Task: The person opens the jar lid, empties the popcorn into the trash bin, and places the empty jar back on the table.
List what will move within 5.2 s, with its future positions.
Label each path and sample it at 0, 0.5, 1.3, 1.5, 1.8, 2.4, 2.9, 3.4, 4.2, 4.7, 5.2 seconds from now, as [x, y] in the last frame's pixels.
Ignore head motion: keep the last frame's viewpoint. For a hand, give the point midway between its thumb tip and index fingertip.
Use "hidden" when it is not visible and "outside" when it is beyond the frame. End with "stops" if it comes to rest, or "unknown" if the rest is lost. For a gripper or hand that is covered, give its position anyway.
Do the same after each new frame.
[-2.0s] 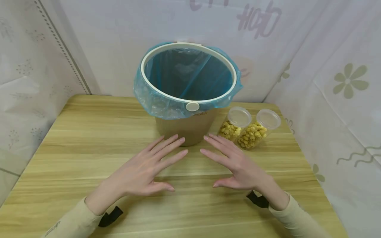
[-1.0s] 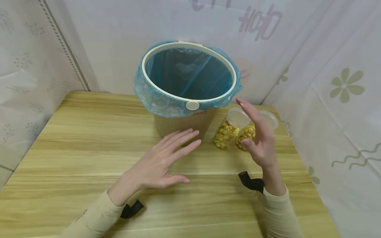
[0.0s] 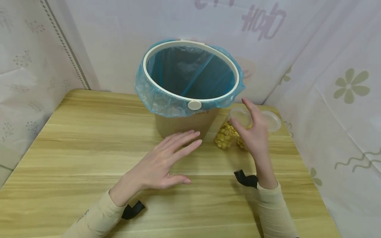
clear plastic popcorn jar: [229, 131] [228, 133] [222, 139] [216, 143] [206, 150] [196, 152] [193, 151] stops
clear round jar lid: [240, 117] [238, 118] [237, 123] [233, 129] [224, 136] [213, 142] [210, 143] [209, 143] [210, 149] [211, 146] [209, 145]
batch of yellow popcorn: [226, 136] [225, 139] [216, 148] [209, 153] [199, 159] [190, 160] [188, 159] stops
left hand: [192, 162] [193, 164] [194, 160] [194, 159] [194, 156] [191, 154] [188, 153] [187, 151] [188, 155] [187, 152] [187, 151]
right hand: [233, 109] [229, 112] [224, 117] [218, 123] [208, 131] [196, 138] [198, 136] [201, 136] [204, 151] [205, 136] [202, 142]

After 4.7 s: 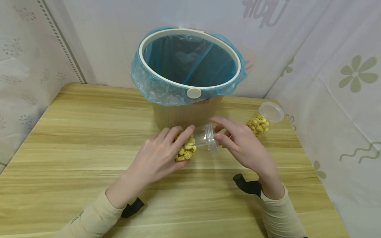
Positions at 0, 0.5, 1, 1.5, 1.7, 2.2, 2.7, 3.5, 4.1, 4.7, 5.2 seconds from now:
clear plastic popcorn jar: [192, 143] [192, 142] [193, 143] [192, 142] [192, 142] [193, 144] [192, 143] [193, 139] [190, 138] [190, 137] [187, 136]
clear round jar lid: [211, 138] [210, 135] [211, 139] [211, 137] [209, 136] [213, 140] [223, 132] [227, 126] [225, 129] [223, 132] [222, 133]
batch of yellow popcorn: [186, 149] [187, 147] [187, 148] [187, 147] [187, 147] [187, 148] [186, 147] [185, 144] [181, 142] [181, 142] [178, 141]
left hand: [187, 145] [186, 144] [186, 145] [186, 144] [186, 144] [187, 146] [185, 145] [184, 143] [180, 141] [179, 141] [177, 139]
right hand: [206, 128] [203, 134] [205, 143] [206, 131] [205, 135] [207, 144] [217, 134] [218, 125] [215, 128] [214, 133] [213, 134]

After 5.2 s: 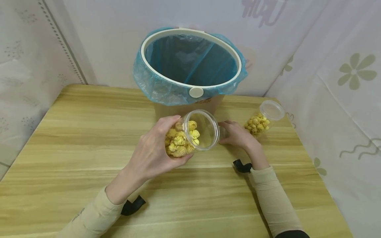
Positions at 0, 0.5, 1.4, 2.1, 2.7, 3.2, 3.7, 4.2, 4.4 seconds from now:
clear plastic popcorn jar: [189, 135] [189, 133] [184, 130] [180, 126] [165, 116] [152, 92] [141, 71] [136, 44] [136, 26]
batch of yellow popcorn: [181, 139] [180, 139] [176, 136] [172, 133] [159, 123] [145, 103] [133, 85] [126, 57] [126, 40]
left hand: [180, 138] [179, 137] [174, 133] [170, 131] [159, 121] [142, 99] [130, 78] [123, 49] [123, 32]
right hand: [214, 133] [213, 131] [230, 101] [241, 67] [230, 62] [226, 63] stops

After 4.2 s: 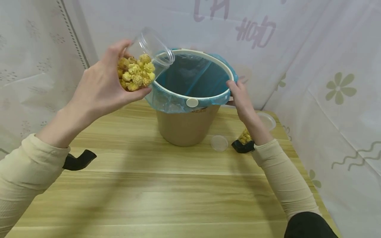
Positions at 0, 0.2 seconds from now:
clear plastic popcorn jar: [144, 63] [145, 50]
batch of yellow popcorn: [136, 72] [137, 60]
left hand: [134, 67] [135, 53]

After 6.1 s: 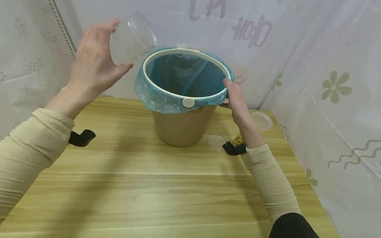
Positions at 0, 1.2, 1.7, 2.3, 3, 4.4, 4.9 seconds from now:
clear plastic popcorn jar: [130, 44] [121, 89] [129, 106] [133, 113] [135, 116] stops
left hand: [119, 43] [118, 86] [126, 100] [130, 108] [131, 112] [126, 111] [122, 108]
right hand: [218, 77] [218, 77] [218, 77] [218, 76] [219, 77] [253, 99] [251, 112]

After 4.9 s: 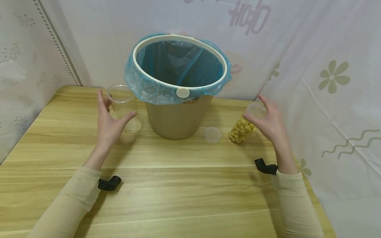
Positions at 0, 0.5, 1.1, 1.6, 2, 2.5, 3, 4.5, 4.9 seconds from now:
clear plastic popcorn jar: [245, 126] [246, 126] [242, 124] [229, 125] [212, 132] [195, 138] [184, 140] [182, 132] [182, 132]
clear round jar lid: [257, 111] [257, 111] [256, 108] [243, 110] [226, 116] [208, 123] [199, 126] stops
left hand: [111, 101] [106, 97] [104, 94] [114, 98] [130, 109] [155, 123] [177, 136] stops
right hand: [248, 104] [248, 109] [246, 106] [231, 108] [214, 114] [196, 123] [184, 128] [189, 126] [188, 127]

